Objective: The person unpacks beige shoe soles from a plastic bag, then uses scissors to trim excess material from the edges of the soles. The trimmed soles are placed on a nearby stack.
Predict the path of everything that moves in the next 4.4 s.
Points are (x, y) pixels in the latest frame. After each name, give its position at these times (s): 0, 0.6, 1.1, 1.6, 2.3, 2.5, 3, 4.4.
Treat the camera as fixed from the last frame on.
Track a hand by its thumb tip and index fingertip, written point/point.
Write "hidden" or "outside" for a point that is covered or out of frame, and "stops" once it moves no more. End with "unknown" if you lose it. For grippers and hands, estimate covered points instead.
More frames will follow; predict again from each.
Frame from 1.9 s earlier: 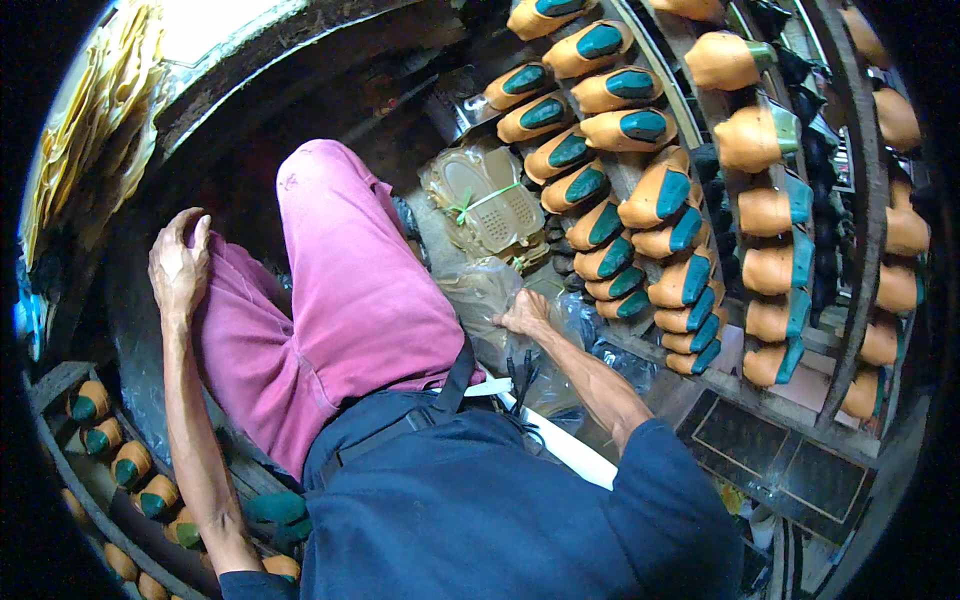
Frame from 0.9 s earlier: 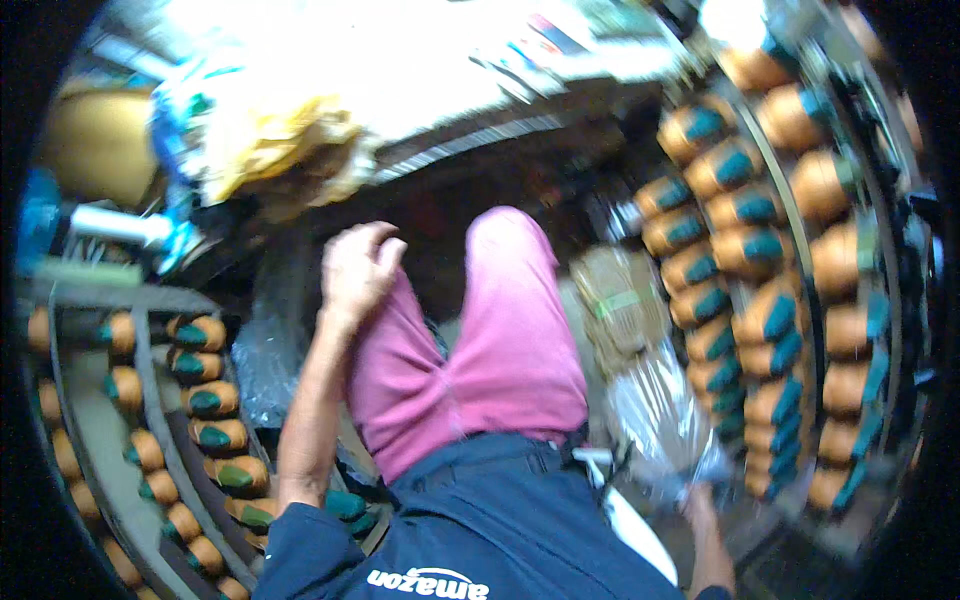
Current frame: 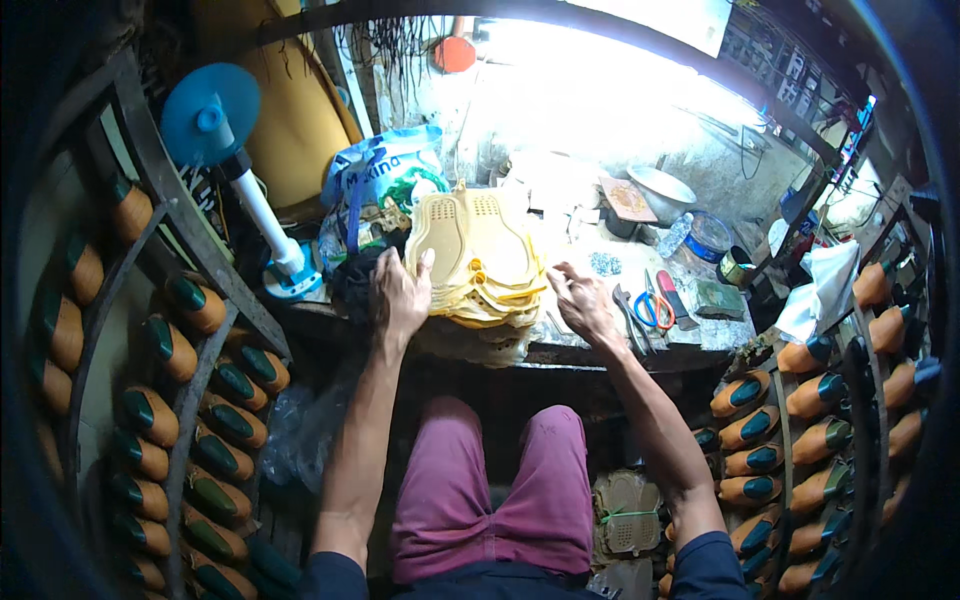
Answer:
joined pair of beige shoe soles: (474, 244) (478, 238) (469, 459) (477, 445) (478, 440) (477, 436) (495, 453) (482, 460)
red and blue handled scissors: (653, 304) (653, 304) (653, 304) (653, 304) (653, 304) (653, 304) (653, 304) (605, 544)
left hand: (421, 253)/(400, 248) (426, 238)/(430, 214) (411, 446)/(436, 430) (430, 441)/(450, 432) (448, 458)/(458, 442) (452, 459)/(454, 438) (483, 469)/(485, 451) (476, 478)/(486, 463)
right hand: (550, 282)/(556, 280) (567, 302)/(547, 311) (534, 463)/(495, 466) (526, 456)/(520, 440) (527, 450)/(517, 437) (525, 441)/(518, 425) (582, 445)/(578, 430) (583, 563)/(574, 544)

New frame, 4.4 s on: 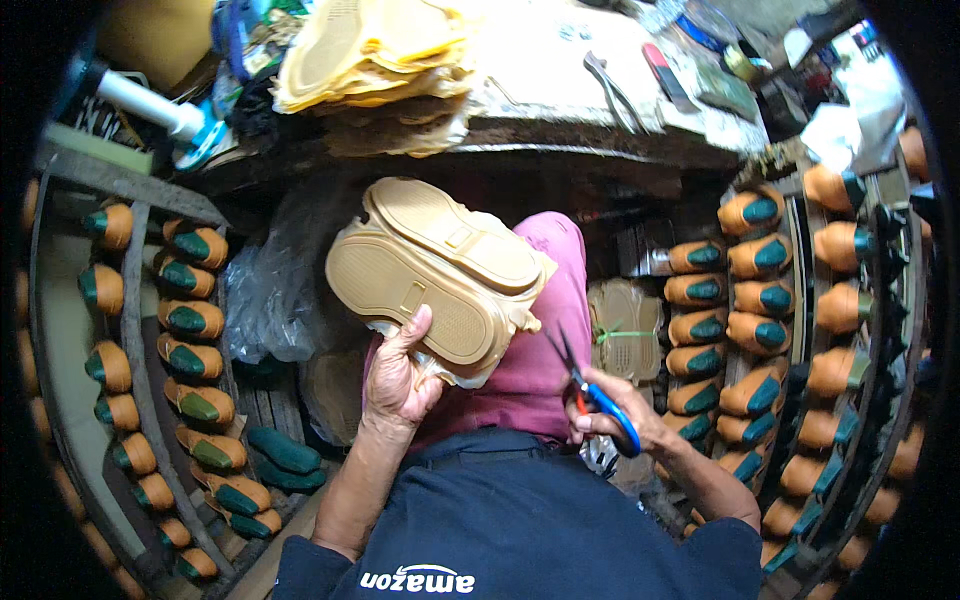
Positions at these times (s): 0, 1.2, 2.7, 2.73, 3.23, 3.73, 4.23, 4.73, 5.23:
joined pair of beige shoe soles: (435, 280) (411, 315) (432, 290) stops
red and blue handled scissors: (591, 396) (521, 438) (472, 362) (473, 357) (491, 355) stops
metal-framed eyeglasses: hidden hidden hidden hidden hidden outside (575, 211) (549, 573) outside
left hand: (417, 308)/(432, 285) (398, 362)/(414, 342) (477, 71)/(480, 66) (494, 80)/(497, 72) (435, 276)/(443, 254) (405, 187)/(416, 169) (517, 201)/(522, 193) unknown
right hand: (564, 421)/(556, 389) (505, 453)/(515, 418) (497, 391)/(480, 360) (501, 385)/(483, 357) (520, 11)/outside outside (638, 177)/(631, 176) (753, 523)/(794, 488) outside

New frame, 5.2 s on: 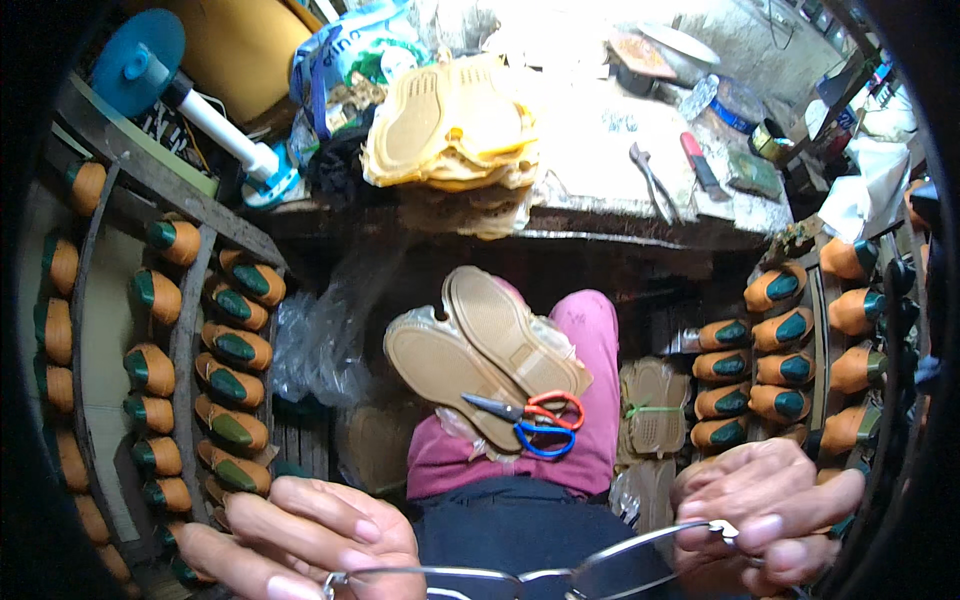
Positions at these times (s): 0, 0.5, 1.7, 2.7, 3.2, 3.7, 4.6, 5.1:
joined pair of beige shoe soles: (483, 360) (483, 360) (470, 350) (394, 115) stops
red and blue handled scissors: (533, 418) (533, 418) (508, 418) (586, 181) hidden hidden hidden hidden
light blue printed tote bag: (357, 60) (357, 60) (357, 60) (367, 48) (368, 74) (358, 67) (360, 82) (336, 73)
dark blue fabric bag: hidden hidden hidden hidden (358, 60) (354, 48) (372, 56) (350, 37)

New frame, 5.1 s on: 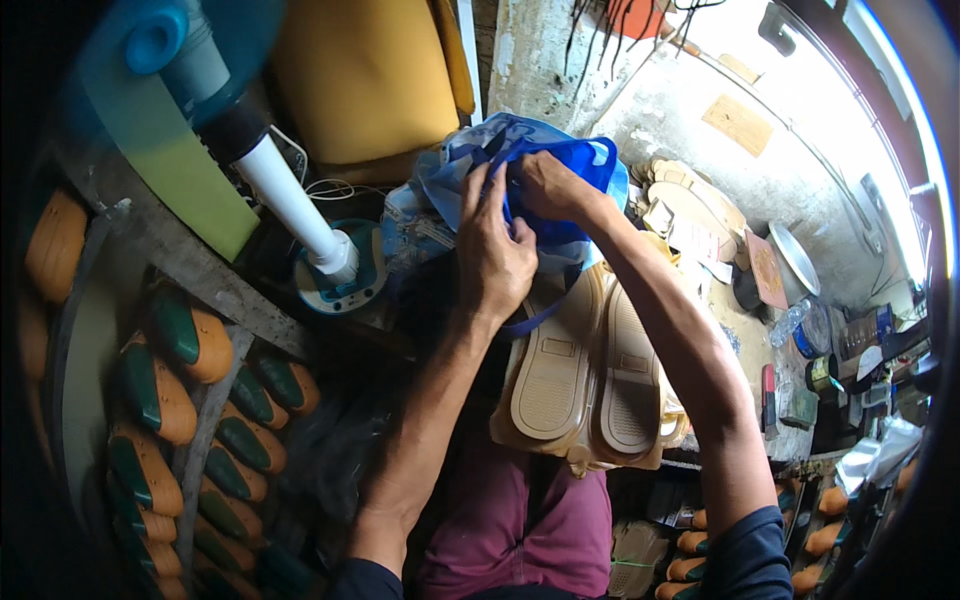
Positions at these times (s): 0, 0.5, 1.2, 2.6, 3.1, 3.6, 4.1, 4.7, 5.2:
light blue printed tote bag: (487, 187) (467, 184) (503, 202) (503, 201) (503, 201) (503, 201) (547, 205) stops
dark blue fabric bag: (562, 183) (547, 185) (526, 162) (526, 162) (526, 162) (544, 149) (550, 160) stops
dark power bank: hidden hidden (598, 162) (518, 192) (601, 148) (618, 126) (428, 116) (411, 188) (398, 247)
short white cable: hidden hidden (542, 164) (506, 148) (514, 134) hidden hidden hidden hidden
left hand: (518, 218)/(502, 160) (543, 228)/(540, 165) (452, 169)/(432, 140) (507, 185)/(501, 176) (528, 125)/(521, 128) (535, 165)/(536, 143) (513, 250)/(512, 254) (445, 200)/(411, 173) (430, 226)/(386, 228)
right hand: (517, 195)/(507, 187) (528, 214)/(522, 195) (607, 144)/(606, 137) (506, 203)/(517, 163) (588, 153)/(600, 131) (594, 128)/(613, 90) (446, 85)/(463, 80) (433, 194)/(425, 170) (431, 182)/(427, 174)

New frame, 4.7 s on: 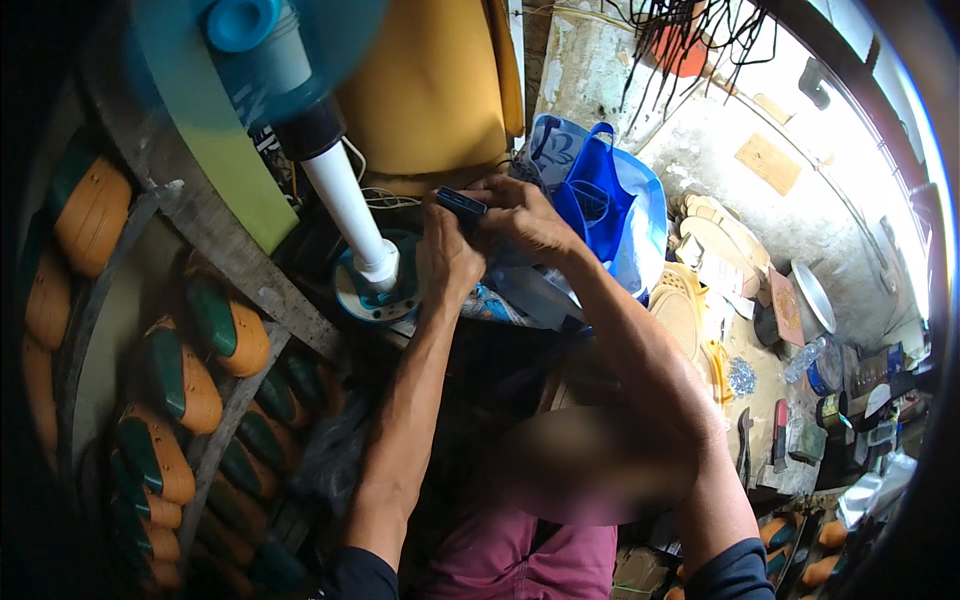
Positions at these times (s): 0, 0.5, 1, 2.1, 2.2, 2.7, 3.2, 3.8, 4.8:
dark power bank: (461, 206) (441, 262) (443, 261) (432, 178) (429, 176) (432, 183) (440, 179) (445, 178) (456, 184)
long white charging cable: (387, 199) (387, 199) (375, 199) (373, 193) stops
left hand: (492, 220)/(461, 191) (475, 244)/(431, 242) (487, 248)/(440, 241) (456, 185)/(420, 168) (449, 187)/(414, 168) (450, 194)/(427, 164) (453, 195)/(436, 163) (456, 196)/(439, 160) (446, 200)/(452, 160)
right hand: (483, 214)/(474, 189) (476, 200)/(471, 192) (438, 205)/(444, 193) (465, 180)/(471, 150) (465, 190)/(458, 176) (479, 174)/(481, 169) (478, 179)/(475, 176) (476, 183)/(474, 183) (480, 195)/(479, 198)

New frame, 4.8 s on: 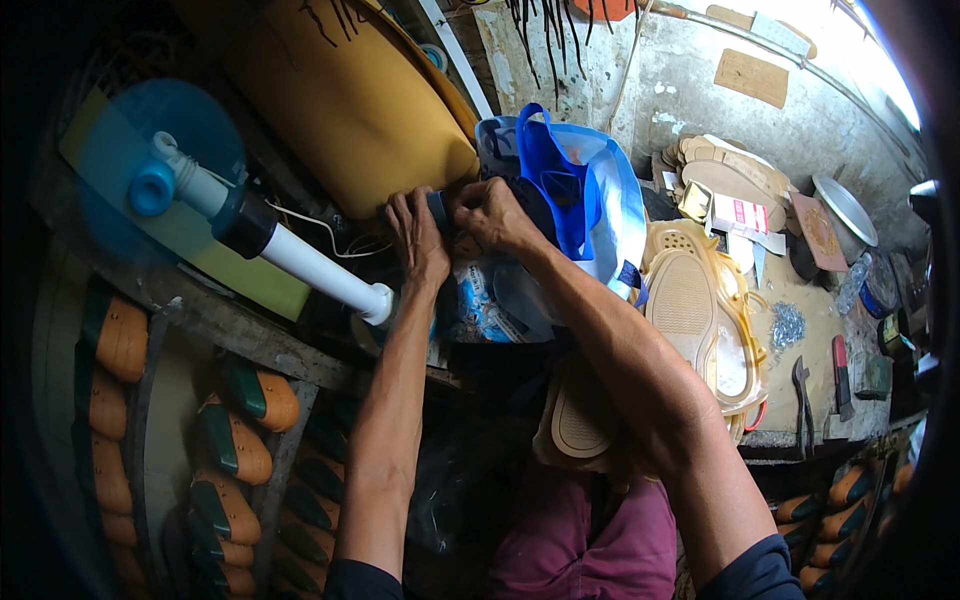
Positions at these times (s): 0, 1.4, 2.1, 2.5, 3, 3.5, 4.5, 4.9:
joined pair of beige shoe soles: (653, 348) (653, 348) (653, 348) (653, 348) (653, 348) (653, 348) (639, 377) (602, 492)
light blue printed tote bag: (562, 219) (562, 219) (543, 234) (534, 236) (541, 239) (463, 212) (559, 243) (559, 243)
dark blue fabric bag: (558, 181) (558, 181) (587, 159) (569, 174) (556, 185) hidden hidden hidden
left hand: (433, 227)/(424, 188) (444, 226)/(425, 184) (431, 221)/(423, 186) (437, 235)/(439, 227) (455, 276)/(465, 270) (510, 236)/(503, 211) (605, 358)/(575, 306) (564, 502)/(574, 470)
right hand: (457, 214)/(459, 216) (458, 204)/(462, 208) (541, 220)/(553, 213) (590, 176)/(608, 136) (627, 291)/(600, 263) (493, 137)/(484, 128) (640, 474)/(648, 454) (752, 413)/(756, 389)

